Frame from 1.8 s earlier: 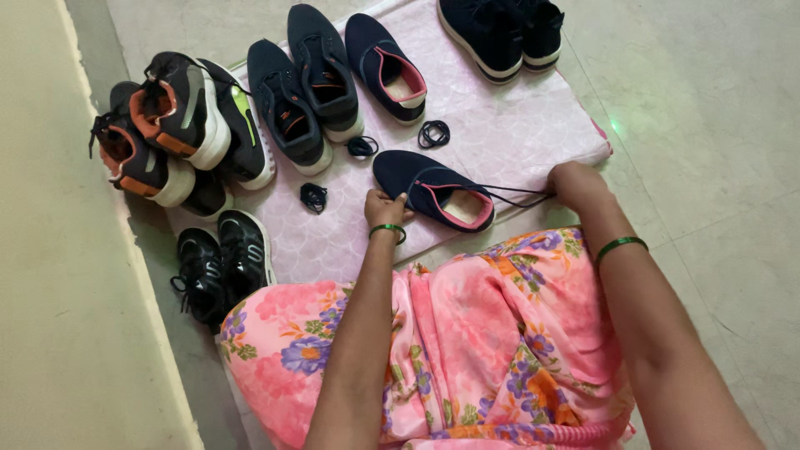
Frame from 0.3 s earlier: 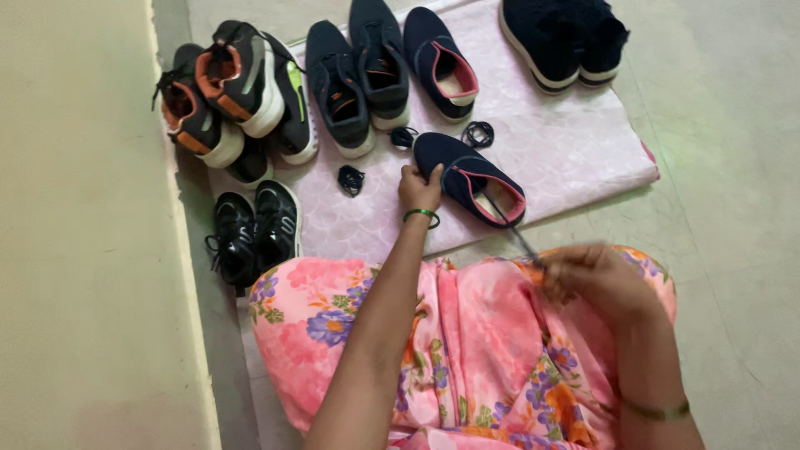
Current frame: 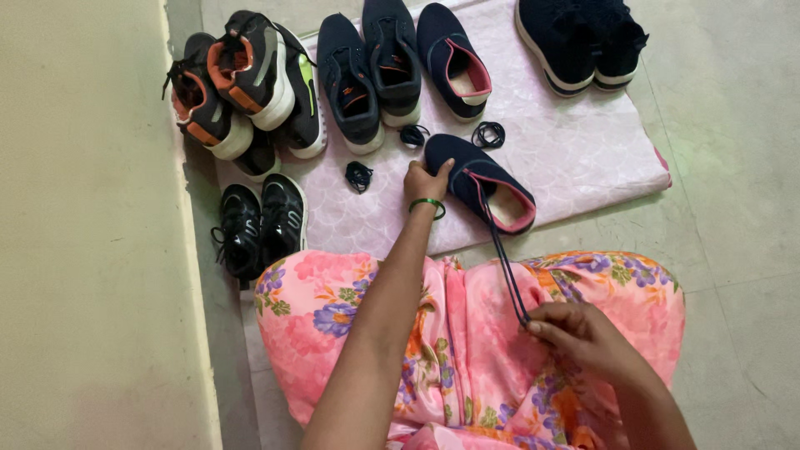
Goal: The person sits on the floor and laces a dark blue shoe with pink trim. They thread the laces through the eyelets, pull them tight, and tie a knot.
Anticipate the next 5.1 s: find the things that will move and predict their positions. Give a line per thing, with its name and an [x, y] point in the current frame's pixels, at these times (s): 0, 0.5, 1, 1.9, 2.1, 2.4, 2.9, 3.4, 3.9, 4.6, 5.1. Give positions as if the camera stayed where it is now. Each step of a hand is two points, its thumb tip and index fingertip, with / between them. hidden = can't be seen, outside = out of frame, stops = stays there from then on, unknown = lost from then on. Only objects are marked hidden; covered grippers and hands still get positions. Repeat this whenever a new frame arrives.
dark blue shoe with pink trim: [480, 183] [461, 194] [464, 195] [468, 189] stops
dark shoelace: [504, 259] [517, 292] [501, 291] [478, 241] [483, 209] [478, 190] [477, 189] [477, 196] [481, 223] [478, 233] [491, 221]
left hand: [452, 162]/[426, 171] [424, 161]/[412, 169] [442, 152]/[429, 150] [460, 206]/[448, 198] [472, 206]/[457, 183] [460, 192]/[457, 189] [454, 190]/[454, 187] stops
right hand: [536, 327]/[526, 330] [585, 389]/[578, 389] [540, 372]/[534, 384] [543, 245]/[539, 253] [577, 181]/[556, 193] [536, 149]/[528, 138] [554, 158]/[568, 141] [552, 165]/[548, 159] [472, 182]/[472, 178] [469, 190]/[474, 187] [497, 161]/[495, 160]

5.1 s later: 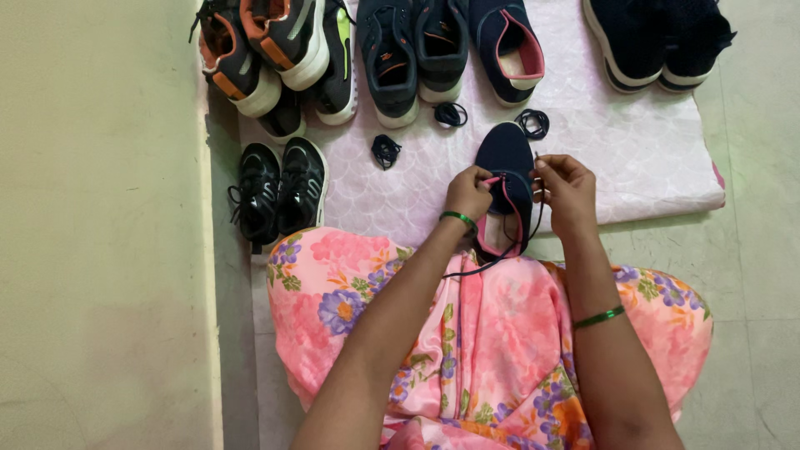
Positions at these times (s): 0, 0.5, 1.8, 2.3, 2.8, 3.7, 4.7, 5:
dark shoelace: [522, 225] [515, 229] [505, 219] [512, 205] [511, 236] [487, 228] [471, 175] [475, 176]
left hand: [486, 184]/[488, 177] [487, 186]/[489, 183] [479, 167]/[480, 161] [492, 210]/[480, 177] [484, 203]/[475, 179] [498, 168]/[499, 174] [502, 168]/[517, 160] [509, 178]/[525, 175]
right hand: [540, 163]/[539, 162] [514, 189]/[516, 187] [514, 183]/[516, 170] [536, 174]/[529, 171] [552, 227]/[547, 228] [512, 227]/[506, 198] [535, 198]/[527, 191] [519, 195]/[518, 187]

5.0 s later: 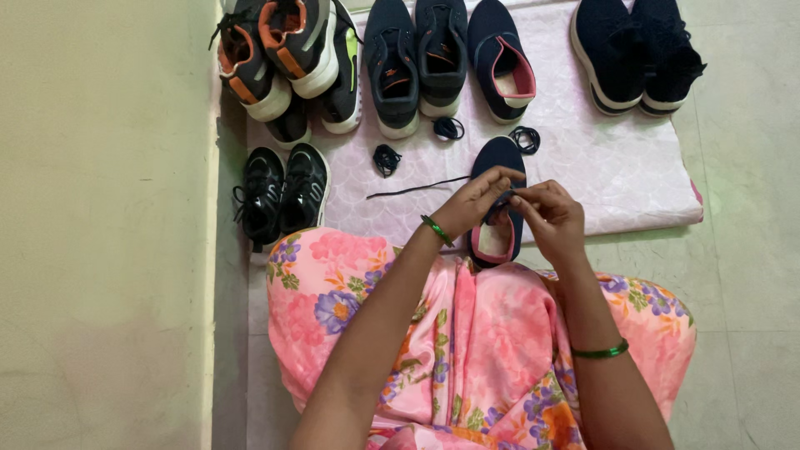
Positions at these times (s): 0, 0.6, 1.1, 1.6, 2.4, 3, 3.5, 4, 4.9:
dark shoelace: [475, 181] [484, 187] [490, 186] [490, 184] [492, 184] [500, 183] [528, 184] stops
left hand: [507, 183]/[522, 182] [492, 187]/[490, 189] [498, 192]/[495, 190] [506, 195]/[504, 196] [505, 196]/[504, 195] [502, 196]/[495, 185] [476, 213]/[466, 187] [475, 214]/[470, 189] [492, 206]/[499, 188]
right hand: [517, 200]/[515, 192] [511, 205]/[515, 196] [518, 201]/[513, 195] [515, 200]/[510, 196] [518, 190]/[511, 192] [543, 171]/[543, 172] [717, 164]/[711, 165] [756, 187]/[758, 174] [757, 170]/[750, 164]

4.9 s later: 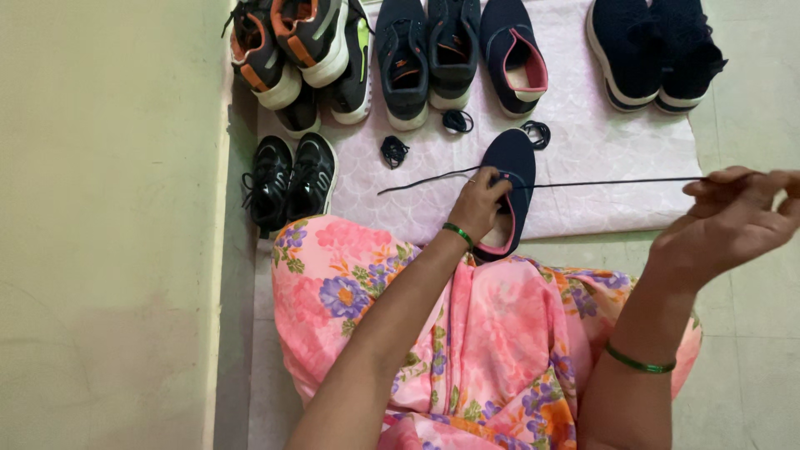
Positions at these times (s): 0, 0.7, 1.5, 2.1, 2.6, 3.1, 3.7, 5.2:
dark shoelace: [534, 186] [498, 186] [501, 187] [501, 186] [486, 181] [466, 174] [437, 180] [505, 188]
left hand: [499, 204]/[507, 187] [494, 196]/[490, 192] [492, 195]/[491, 190] [493, 195]/[490, 190] [474, 176]/[473, 177] [405, 129]/[408, 130] [323, 146]/[324, 147] [513, 183]/[521, 167]
right hand: [773, 177]/[765, 171] [506, 192]/[505, 187] [505, 199]/[508, 195] [501, 194]/[506, 193] [520, 192]/[532, 179] [509, 215]/[535, 195] [513, 217]/[538, 196] [556, 170]/[547, 167]

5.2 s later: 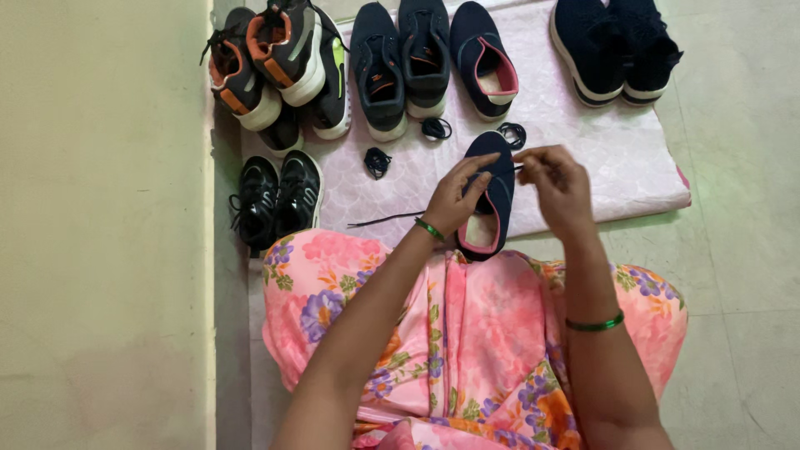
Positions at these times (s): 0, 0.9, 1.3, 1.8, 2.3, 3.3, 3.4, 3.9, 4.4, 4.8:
dark blue shoe with pink trim: [488, 196] [484, 195] [487, 196] [488, 196] [486, 196] [481, 193] [482, 193] [471, 181] [484, 196] [496, 208]
dark shoelace: hidden [485, 189] [480, 189] [477, 187] [477, 188] [485, 197] [490, 195] [496, 207] [527, 300] outside
left hand: [489, 177]/[495, 161] [493, 192]/[490, 195] [485, 191]/[480, 192] [490, 194]/[485, 194] [490, 197]/[488, 196] [447, 199]/[450, 177] [448, 193]/[451, 182] [423, 180]/[429, 182] [452, 220]/[434, 191] [500, 229]/[496, 214]
right hand: [527, 161]/[520, 159] [495, 196]/[498, 190] [496, 195]/[496, 192] [497, 195]/[496, 192] [495, 198]/[495, 193] [605, 148]/[602, 149] [631, 147]/[627, 146] [663, 192]/[663, 186] [629, 190]/[633, 187] [576, 220]/[574, 208]

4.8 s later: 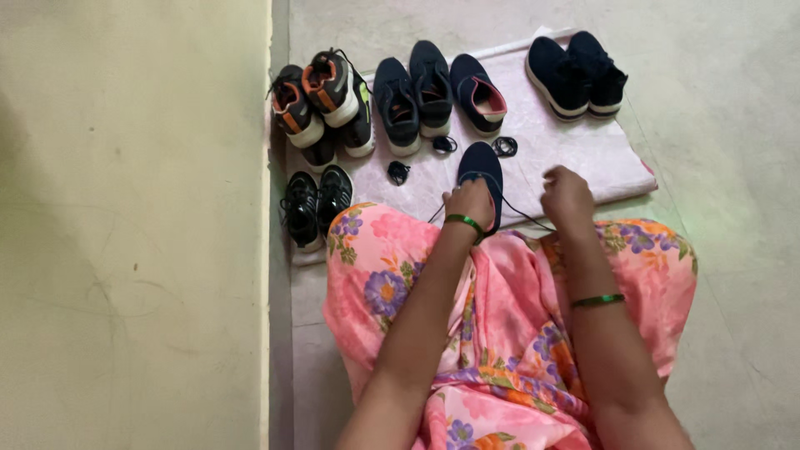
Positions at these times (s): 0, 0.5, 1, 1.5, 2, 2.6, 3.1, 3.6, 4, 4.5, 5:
dark shoelace: [511, 207] [511, 207] [511, 207] [449, 93] [444, 87] [430, 53] [419, 45] outside [426, 8] [429, 41] [430, 73]
left hand: [485, 198]/[480, 187] [458, 190]/[455, 178] [456, 194]/[452, 173] [461, 190]/[453, 184] [444, 186]/[443, 185] [473, 188]/[472, 183] [444, 172]/[436, 160] [461, 150]/[451, 144] [467, 175]/[471, 161] [473, 175]/[476, 168] [472, 173]/[470, 178]
right hand: [549, 186]/[547, 177] [497, 195]/[500, 185] [484, 199]/[486, 178] [492, 190]/[495, 185] [507, 169]/[520, 182] [497, 149]/[493, 148] [490, 176]/[484, 174] [501, 144]/[497, 141] [493, 147]/[490, 135] [481, 167]/[476, 153] [474, 181]/[478, 175]

